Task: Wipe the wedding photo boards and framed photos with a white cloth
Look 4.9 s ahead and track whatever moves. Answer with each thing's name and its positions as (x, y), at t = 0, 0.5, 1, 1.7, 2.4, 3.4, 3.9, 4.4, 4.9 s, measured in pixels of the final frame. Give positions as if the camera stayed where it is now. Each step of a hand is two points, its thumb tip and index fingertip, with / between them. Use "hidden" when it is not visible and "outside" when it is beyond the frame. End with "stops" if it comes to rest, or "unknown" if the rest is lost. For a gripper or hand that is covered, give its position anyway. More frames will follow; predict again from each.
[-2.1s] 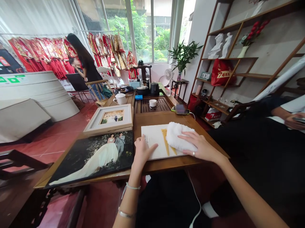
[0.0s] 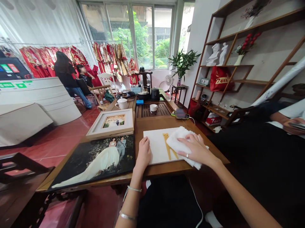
white cloth: (186, 146) (179, 136) (184, 148) (178, 142) (176, 135) (177, 136) (176, 145) (174, 138) (164, 136)
right hand: (178, 152)/(177, 140) (168, 141)/(165, 130) (178, 147)/(174, 138) (177, 165)/(170, 136) (171, 144)/(169, 131) (168, 146)/(168, 132) (174, 158)/(164, 146) (168, 147)/(164, 134) (168, 149)/(157, 139)

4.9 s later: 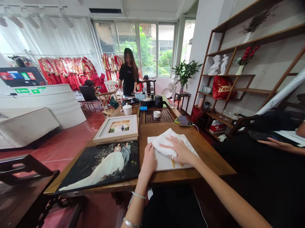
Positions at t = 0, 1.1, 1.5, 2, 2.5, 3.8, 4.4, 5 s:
white cloth: (168, 143) (172, 156) (169, 141) (165, 147) (181, 154) (193, 148) (185, 141) (186, 141)
left hand: (152, 153)/(156, 144) (152, 154)/(155, 144) (151, 152)/(154, 144) (150, 145)/(145, 139) (155, 151)/(155, 145) stops
right hand: (172, 156)/(160, 146) (179, 172)/(162, 157) (165, 150)/(159, 139) (163, 164)/(150, 151) (187, 171)/(171, 156) (188, 156)/(180, 144) (181, 149)/(174, 138) (178, 146)/(174, 137)

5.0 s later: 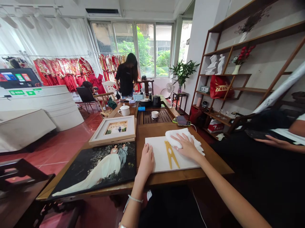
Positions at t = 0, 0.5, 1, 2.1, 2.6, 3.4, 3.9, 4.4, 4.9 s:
white cloth: (183, 141) (177, 155) (180, 142) (182, 150) (172, 138) (178, 153) (167, 144) (177, 162) (169, 140)
right hand: (176, 147)/(171, 137) (179, 173)/(163, 157) (176, 150)/(169, 139) (185, 162)/(172, 151) (163, 144)/(159, 137) (166, 163)/(159, 152) (160, 155)/(151, 144) (179, 182)/(159, 167) (160, 148)/(155, 138)

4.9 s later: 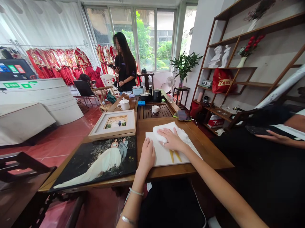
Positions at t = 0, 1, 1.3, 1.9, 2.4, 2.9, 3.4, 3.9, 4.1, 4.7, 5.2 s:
white cloth: (170, 134) (173, 155) (185, 156) (183, 136) (185, 143) (189, 146) (182, 133) (192, 153) (192, 152) (184, 136) (193, 158)
left hand: (152, 147)/(154, 141) (148, 140)/(153, 142) (151, 146)/(153, 141) stops
right hand: (161, 142)/(156, 132) (178, 177)/(157, 166) (191, 175)/(173, 162) (180, 130)/(172, 132) (178, 155)/(174, 139) (185, 153)/(178, 139) (176, 135)/(172, 127) (189, 181)/(179, 149) (192, 168)/(179, 150) (184, 144)/(172, 134) (197, 173)/(182, 163)

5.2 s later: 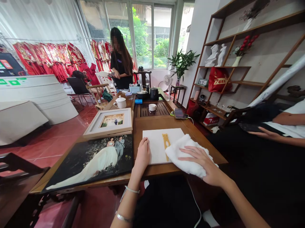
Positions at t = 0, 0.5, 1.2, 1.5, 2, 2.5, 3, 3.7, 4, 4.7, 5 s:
white cloth: (189, 155) (178, 131) (179, 154) (174, 138) (168, 131) (172, 152) (168, 135) (171, 152) (168, 144) (161, 135) (167, 150)
right hand: (192, 170)/(178, 160) (177, 137)/(168, 129) (189, 172)/(167, 161) (176, 150)/(163, 139) (163, 139)/(157, 130) (185, 171)/(161, 160) (169, 145)/(158, 135) (182, 171)/(160, 160) (179, 159)/(160, 149) (164, 148)/(151, 138) (177, 168)/(157, 156)

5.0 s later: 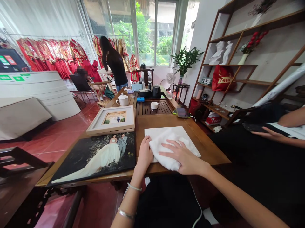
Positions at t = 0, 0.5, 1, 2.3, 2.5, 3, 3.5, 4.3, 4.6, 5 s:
white cloth: (169, 149) (164, 134) (160, 137) (179, 128) (181, 133) (187, 144) (179, 128) (186, 143) (179, 128) (179, 138)
left hand: (150, 145)/(153, 140) (148, 143)/(152, 138) (146, 137)/(144, 134) (151, 144)/(155, 141) stops
right hand: (179, 166)/(159, 154) (164, 146)/(155, 136) (160, 153)/(147, 142) (171, 136)/(169, 127) (174, 141)/(171, 133) (187, 158)/(178, 147) (175, 137)/(170, 130) (188, 156)/(176, 145) (172, 137)/(169, 129) (179, 150)/(166, 140)

